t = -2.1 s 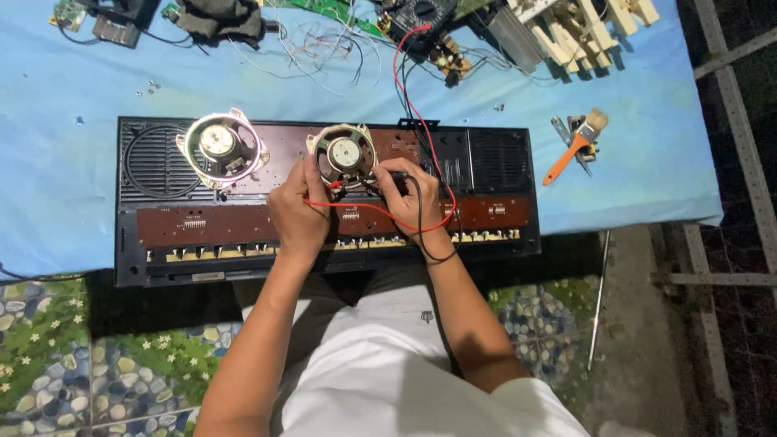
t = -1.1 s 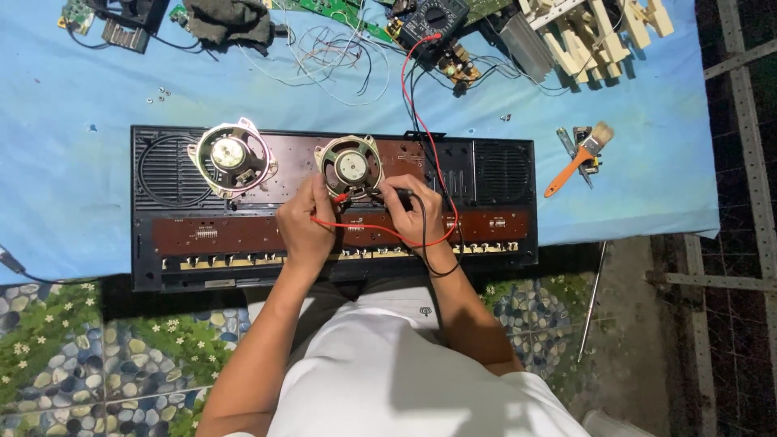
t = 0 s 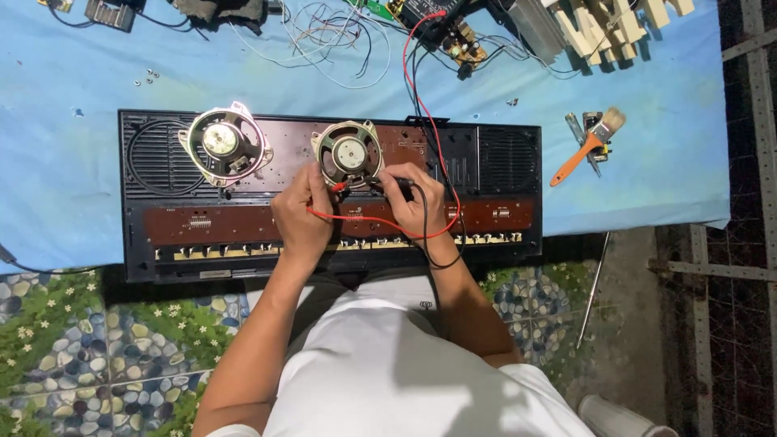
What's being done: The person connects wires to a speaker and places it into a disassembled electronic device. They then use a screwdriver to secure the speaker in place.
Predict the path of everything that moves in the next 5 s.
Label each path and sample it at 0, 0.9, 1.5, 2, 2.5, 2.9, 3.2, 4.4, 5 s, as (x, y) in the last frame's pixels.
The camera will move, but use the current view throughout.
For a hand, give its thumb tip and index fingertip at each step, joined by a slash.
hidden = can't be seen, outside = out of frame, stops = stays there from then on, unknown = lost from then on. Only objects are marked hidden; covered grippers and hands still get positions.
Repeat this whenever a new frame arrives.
red multimeter probe: (338, 187) (338, 188) (337, 188) (337, 188) (338, 187) (337, 188) (337, 188) (344, 198) (348, 200)
black multimeter probe: (386, 182) (386, 183) (386, 184) (385, 184) (385, 184) (384, 183) (384, 183) (389, 191) (358, 199)
left hand: (313, 167)/(320, 197) (313, 170)/(325, 197) (313, 169)/(323, 199) (312, 168)/(322, 197) (311, 169)/(322, 197) (311, 168)/(323, 196) (312, 167)/(321, 197) (321, 177)/(332, 209) (357, 200)/(317, 169)
right hand: (381, 173)/(379, 177) (382, 174)/(380, 179) (383, 174)/(381, 179) (383, 175)/(381, 180) (383, 175)/(382, 179) (382, 175)/(380, 179) (381, 174)/(378, 177) (392, 176)/(383, 186) (369, 188)/(357, 181)

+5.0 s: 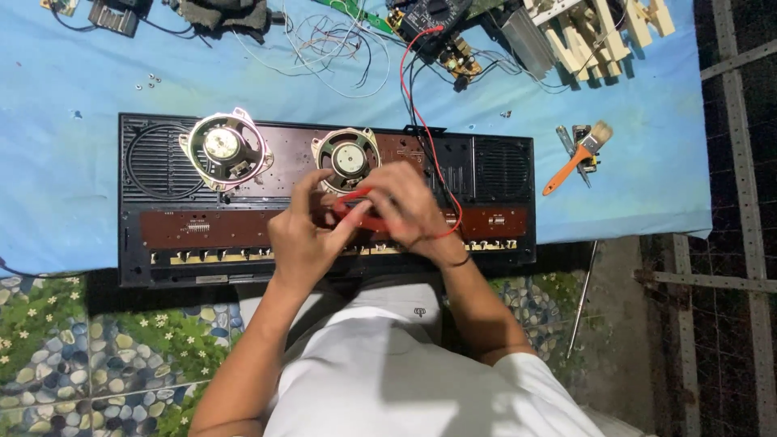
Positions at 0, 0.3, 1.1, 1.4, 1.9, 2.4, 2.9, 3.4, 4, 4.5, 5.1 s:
small metal-framed speaker: (348, 159) (348, 159) (348, 159) (348, 159) (348, 159) (351, 157) (455, 156) (519, 167) (511, 169) (511, 169) (496, 170)
red multimeter probe: (352, 204) (486, 46) hidden hidden hidden hidden hidden hidden hidden hidden hidden
black multimeter probe: (362, 203) (482, 75) hidden hidden hidden hidden hidden hidden hidden hidden hidden
left hand: (360, 204)/(323, 172) (332, 195)/(319, 196) (324, 201)/(322, 205) (321, 201)/(319, 206) (321, 200)/(318, 206) (323, 191)/(326, 198) stops
right hand: (373, 192)/(361, 185) (495, 29)/(475, 41) outside/(503, 0) (489, 1)/(491, 0) (451, 47)/(462, 4) (362, 174)/(349, 137) (449, 172)/(475, 143) (507, 178)/(536, 166) (501, 178)/(528, 169) (502, 180)/(529, 169) (471, 24)/(468, 16)

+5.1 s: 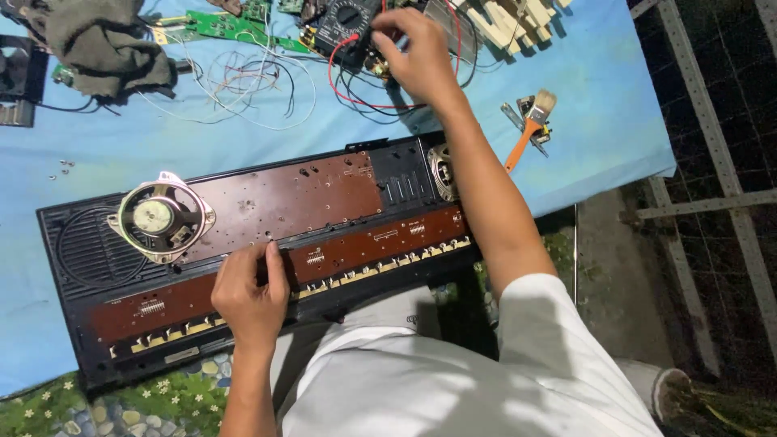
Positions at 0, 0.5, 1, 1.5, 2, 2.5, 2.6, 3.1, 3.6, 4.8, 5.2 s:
speaker with iridescent metal frame: (159, 217) (159, 217) (159, 217) (159, 217) (159, 217) (159, 217) (159, 217) (146, 221) (88, 236) (93, 247) (100, 244)
red multimeter probe: hidden hidden hidden hidden (355, 13) (296, 59) stops
left hand: (268, 245)/(271, 252) (267, 242)/(268, 248) (260, 237)/(261, 244) (257, 245)/(256, 248) (257, 253)/(256, 259) (206, 281)/(205, 283) (169, 284)/(166, 288) (96, 323)/(62, 322) (76, 335)/(55, 328) (76, 336)/(53, 327) (86, 327)/(57, 325)
right hand: (378, 34)/(373, 27) (358, 10)/(348, 9) (355, 17)/(343, 17) (370, 11)/(349, 2) outside (214, 173)/(192, 155) (178, 217)/(148, 191) (132, 251)/(110, 213) (52, 273)/(68, 222) (74, 290)/(46, 248) (109, 255)/(44, 251)

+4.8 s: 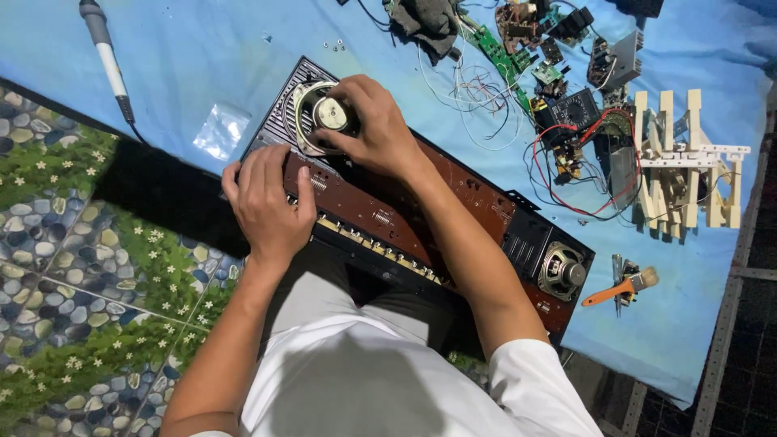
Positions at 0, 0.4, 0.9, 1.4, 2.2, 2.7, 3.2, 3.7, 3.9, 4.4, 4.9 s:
speaker with iridescent metal frame: (327, 117) (323, 118) (316, 117) (316, 119) (313, 120) (308, 182) stops
left hand: (301, 167)/(290, 149) (303, 167)/(289, 149) (303, 167)/(289, 148) (300, 168)/(287, 150) (299, 168)/(287, 151) (298, 167)/(289, 150) (308, 247)/(280, 232) (461, 270)/(449, 243) (465, 266)/(449, 237) (453, 241)/(439, 216) (524, 264)/(529, 225)
right hand: (313, 135)/(328, 96) (338, 131)/(319, 96) (320, 131)/(312, 92) (319, 135)/(313, 94) (317, 137)/(310, 95) (383, 63)/(384, 40) (553, 196)/(553, 173) (609, 294)/(603, 285) (604, 287)/(597, 286) (591, 294)/(590, 292) (589, 285)/(604, 274)

